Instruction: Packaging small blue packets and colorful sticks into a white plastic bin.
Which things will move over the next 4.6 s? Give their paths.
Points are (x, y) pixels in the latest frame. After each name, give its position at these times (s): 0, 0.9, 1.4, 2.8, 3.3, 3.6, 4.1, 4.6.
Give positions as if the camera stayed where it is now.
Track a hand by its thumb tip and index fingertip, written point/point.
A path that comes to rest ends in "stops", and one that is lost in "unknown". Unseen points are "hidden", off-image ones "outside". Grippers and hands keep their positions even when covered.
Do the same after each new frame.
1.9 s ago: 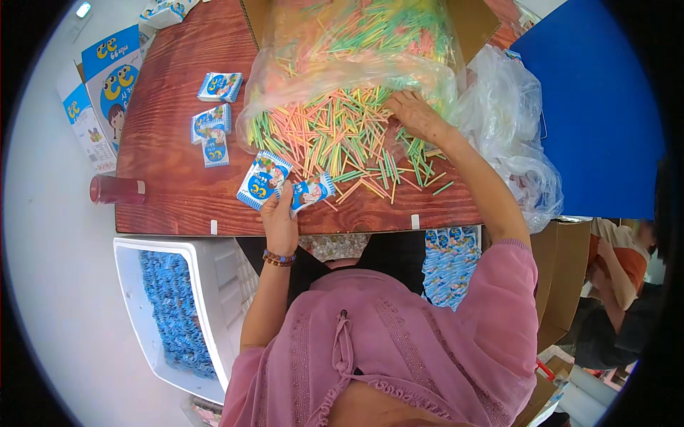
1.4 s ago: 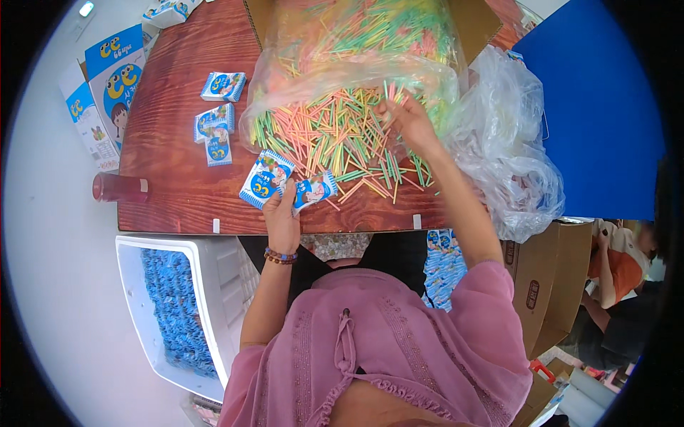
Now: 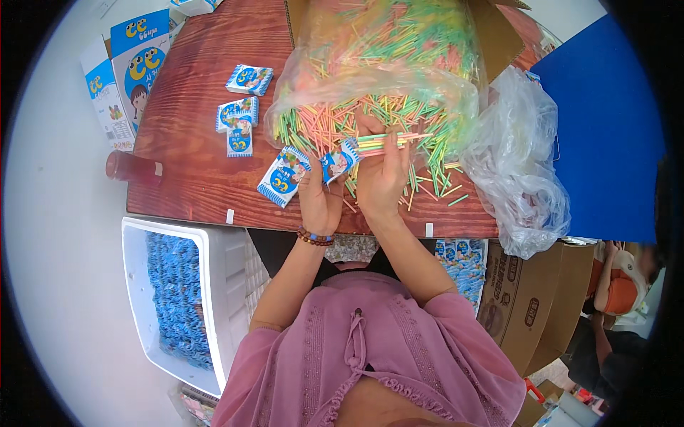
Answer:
small blue candy packet: (339, 161) (328, 160) (314, 160) (290, 148) (288, 159) (243, 147) (243, 137) (238, 141)
left hand: (313, 158)/(325, 158) (298, 159)/(312, 145) (295, 160)/(302, 150) (271, 161)/(279, 145) (291, 161)/(292, 153) (241, 145)/(243, 143) (241, 133)/(225, 135) (276, 176)/(264, 173)
right hand: (395, 133)/(381, 123) (352, 139)/(330, 122) (334, 131)/(309, 111) (318, 144)/(309, 137) (301, 150)/(313, 158) (358, 135)/(362, 141) (429, 127)/(431, 126) (375, 145)/(373, 135)

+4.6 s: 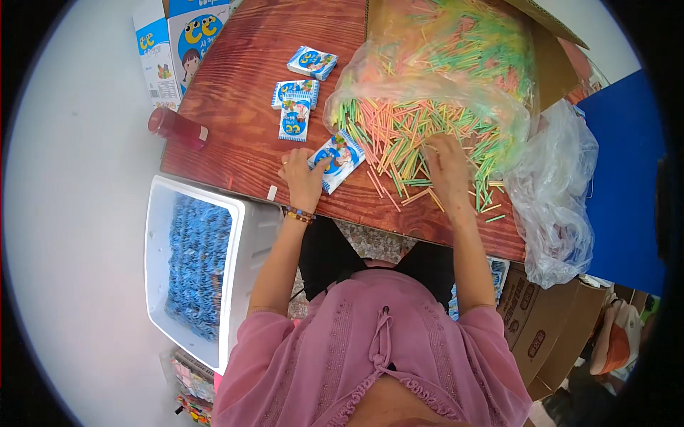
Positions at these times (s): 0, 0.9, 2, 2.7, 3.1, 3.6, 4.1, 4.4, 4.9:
small blue candy packet: (337, 161) (373, 162) (398, 178) (393, 192) (389, 190) (388, 190) (390, 191) (390, 188) (410, 175)
left hand: (326, 161)/(315, 156) (359, 159)/(361, 152) (363, 168)/(372, 165) (365, 184)/(373, 185) (360, 183)/(369, 182) (359, 183)/(368, 179) (358, 183)/(367, 180) (359, 180)/(369, 178) (380, 167)/(389, 164)
right hand: (431, 150)/(431, 140) (386, 160)/(383, 157) (401, 196)/(400, 180) (493, 158)/(485, 144) (494, 151)/(489, 143) (495, 147)/(491, 138) (448, 145)/(448, 139) (447, 148)/(446, 143) (459, 149)/(446, 133)

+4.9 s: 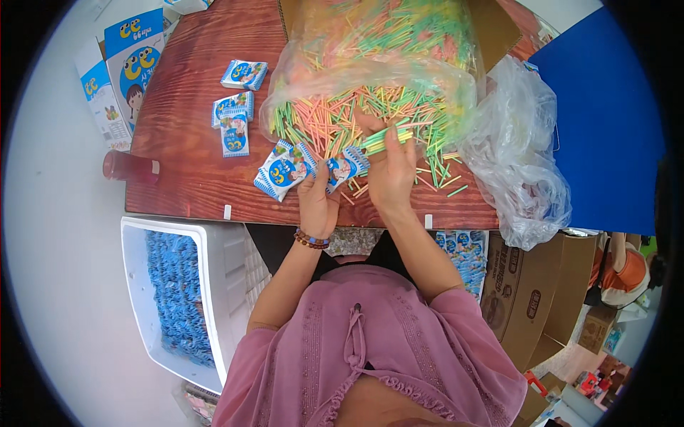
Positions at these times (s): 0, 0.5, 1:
small blue candy packet: (345, 168) (339, 165) (328, 161)
bunch of colorful sticks: (385, 140) (363, 146) hidden
left hand: (322, 165)/(329, 160) (315, 164)/(321, 155) (309, 160)/(315, 153)
right hand: (393, 129)/(378, 116) (365, 150)/(353, 140) (375, 132)/(366, 115)

